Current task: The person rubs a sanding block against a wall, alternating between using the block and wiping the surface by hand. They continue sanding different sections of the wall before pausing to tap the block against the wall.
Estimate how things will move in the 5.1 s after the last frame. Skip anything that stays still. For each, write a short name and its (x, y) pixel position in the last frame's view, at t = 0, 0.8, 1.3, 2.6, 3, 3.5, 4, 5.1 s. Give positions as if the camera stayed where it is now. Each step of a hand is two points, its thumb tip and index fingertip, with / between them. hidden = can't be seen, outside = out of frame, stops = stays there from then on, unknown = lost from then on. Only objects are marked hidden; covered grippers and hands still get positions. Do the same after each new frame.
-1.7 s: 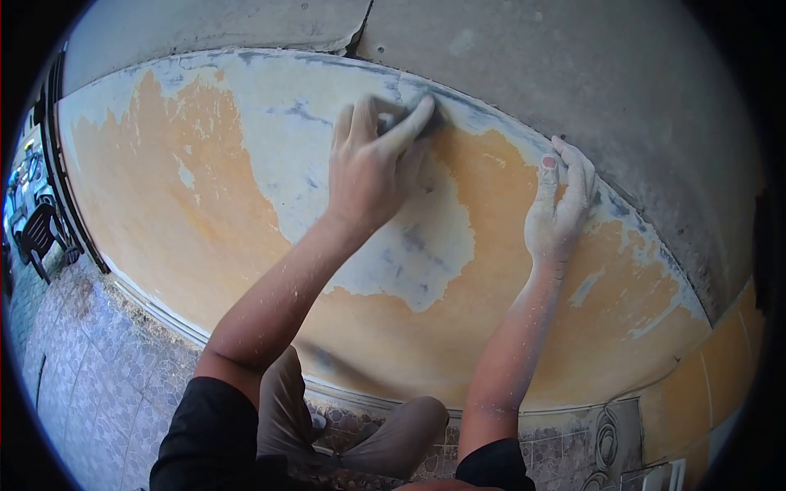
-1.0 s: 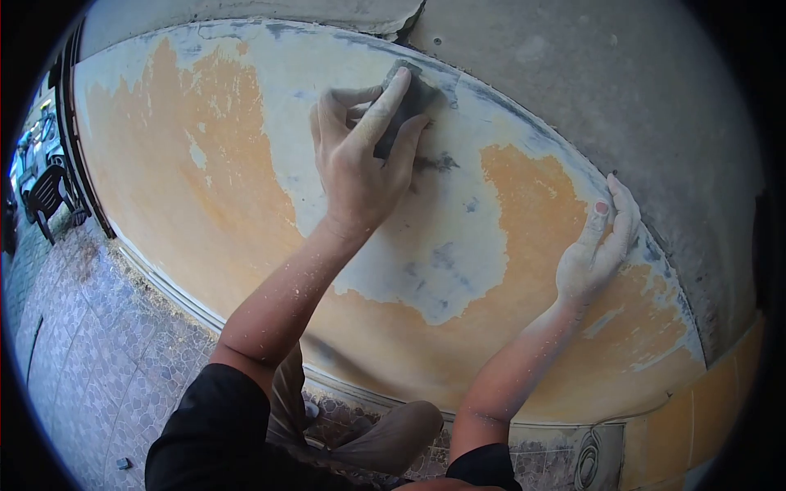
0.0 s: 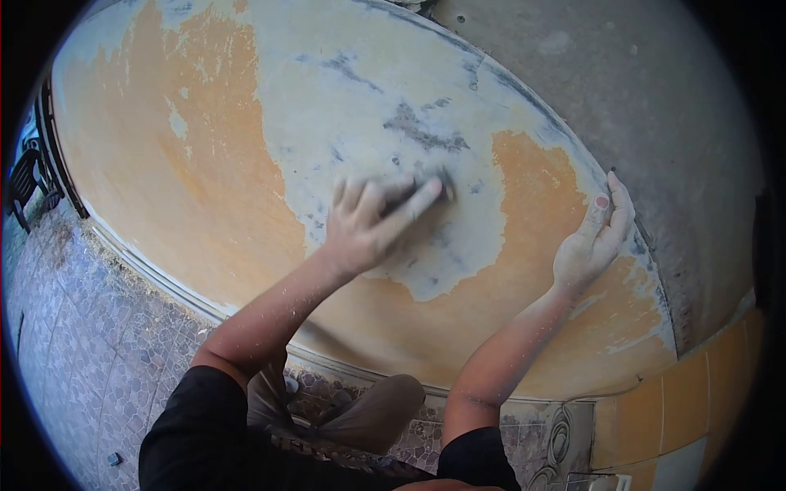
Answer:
dark gray sanding block: (403, 194) (334, 107) (445, 40) (358, 108) (377, 268) (360, 276) (362, 286) (304, 222)
left hand: (410, 209)/(433, 185) (352, 125)/(343, 85) (459, 68)/(483, 24) (365, 132)/(372, 90) (372, 276)/(407, 266) (362, 289)/(389, 283) (366, 294)/(390, 289) (316, 228)/(308, 207)

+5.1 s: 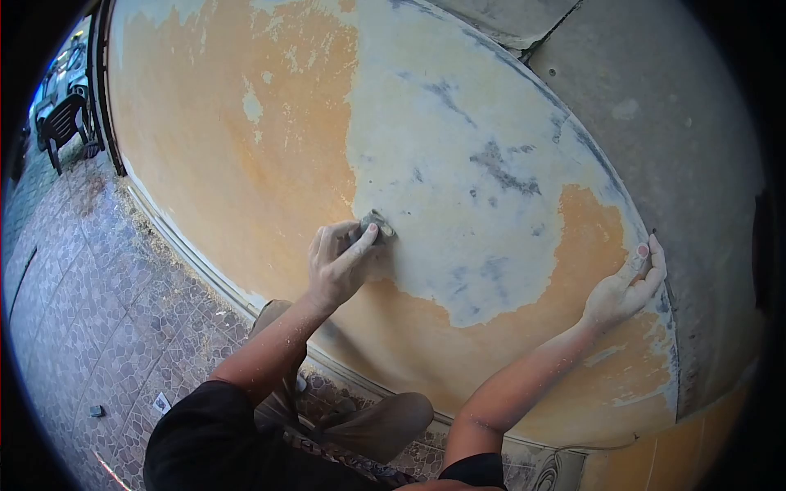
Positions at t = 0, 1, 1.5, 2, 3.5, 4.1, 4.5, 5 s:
dark gray sanding block: (365, 231) (353, 277) (346, 249) (371, 245) (361, 352) (410, 350) (544, 293) (493, 270)
left hand: (374, 239)/(373, 218) (366, 277)/(353, 258) (359, 250)/(344, 232) (381, 259)/(377, 247) (357, 335)/(367, 319) (377, 235)/(396, 207) (457, 21)/outside (450, 32)/(447, 1)
right hand: (646, 248)/(654, 237) (647, 246)/(652, 237) (645, 245)/(650, 236) (646, 247)/(651, 237) (392, 347)/(367, 327) (424, 348)/(431, 323) (532, 285)/(554, 278) (475, 261)/(523, 266)

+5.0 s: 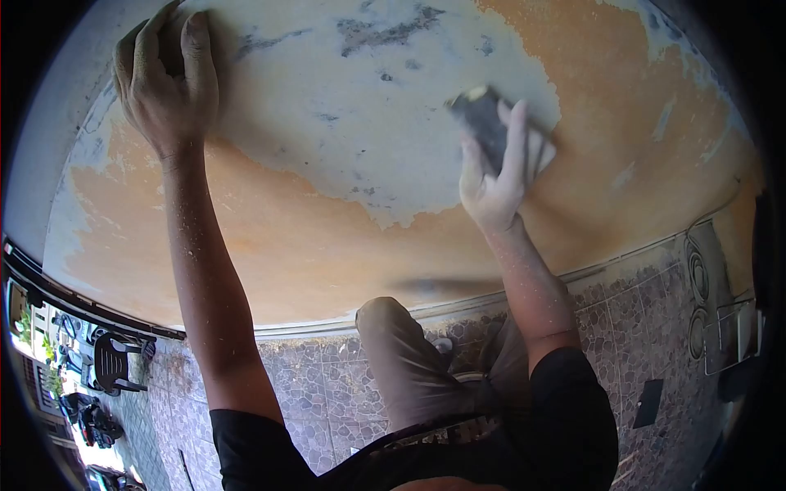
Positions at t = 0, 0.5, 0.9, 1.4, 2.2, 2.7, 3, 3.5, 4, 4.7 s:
dark gray sanding block: (486, 126) (449, 156) (430, 233) (488, 108) (493, 162) (536, 102) (464, 199) (447, 214) (460, 241) (560, 145)
left hand: (201, 16)/(175, 6) (201, 18)/(182, 4) (200, 15)/outside (172, 6)/(159, 4) outside outside outside outside outside outside
right hand: (464, 133)/(508, 97) (434, 165)/(450, 133) (421, 241)/(419, 226) (457, 114)/(507, 94) (478, 170)/(498, 152) (507, 99)/(539, 73) (455, 209)/(468, 184) (442, 225)/(441, 208) (453, 247)/(452, 234) (537, 143)/(578, 136)

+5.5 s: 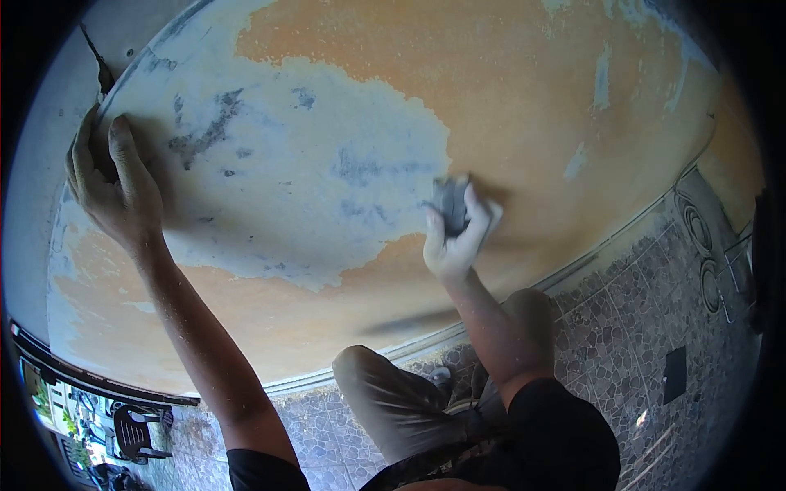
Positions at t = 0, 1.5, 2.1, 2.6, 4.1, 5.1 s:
dark gray sanding block: (451, 205) (486, 166) (406, 209) (437, 181) (421, 219) (462, 172)
right hand: (422, 212)/(468, 187) (458, 176)/(493, 158) (398, 214)/(417, 190) (409, 187)/(451, 160) (394, 226)/(431, 200) (433, 173)/(478, 149)

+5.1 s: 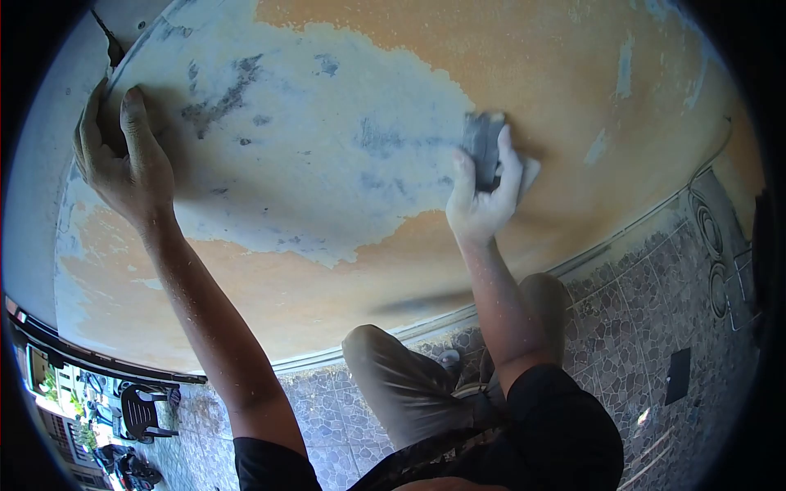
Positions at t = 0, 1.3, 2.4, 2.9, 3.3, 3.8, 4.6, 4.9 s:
dark gray sanding block: (485, 150) (464, 214) (456, 217) (471, 168) (455, 240) (445, 237) (493, 147) (397, 243)
right hand: (455, 149)/(502, 127) (440, 216)/(481, 197) (431, 219)/(468, 200) (450, 169)/(490, 148) (433, 244)/(465, 225) (433, 230)/(466, 213) (462, 156)/(505, 136) (388, 253)/(398, 231)

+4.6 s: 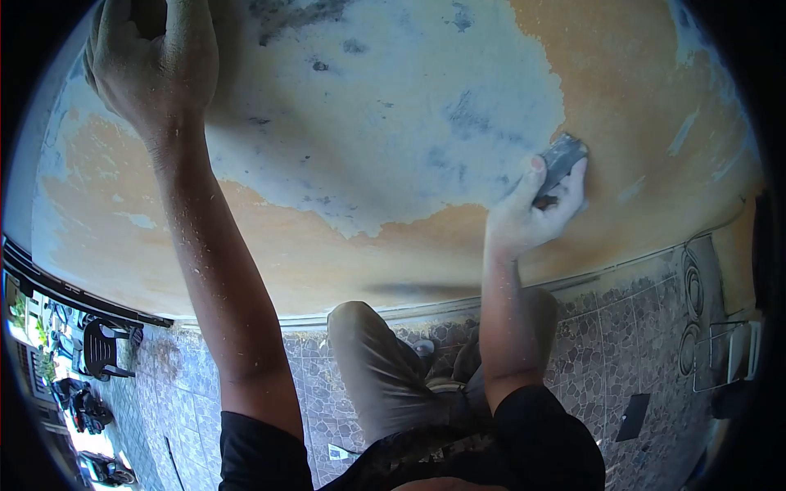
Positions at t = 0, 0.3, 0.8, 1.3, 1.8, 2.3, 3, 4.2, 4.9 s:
dark gray sanding block: (558, 163) (427, 227) (485, 198) (455, 207) (480, 236) (499, 277) (425, 203) (483, 48) outside
right hand: (526, 161)/(570, 156) (412, 235)/(434, 216) (462, 201)/(499, 183) (442, 219)/(462, 194) (475, 229)/(484, 179) (513, 227)/(449, 249) (710, 177)/(672, 117) unknown

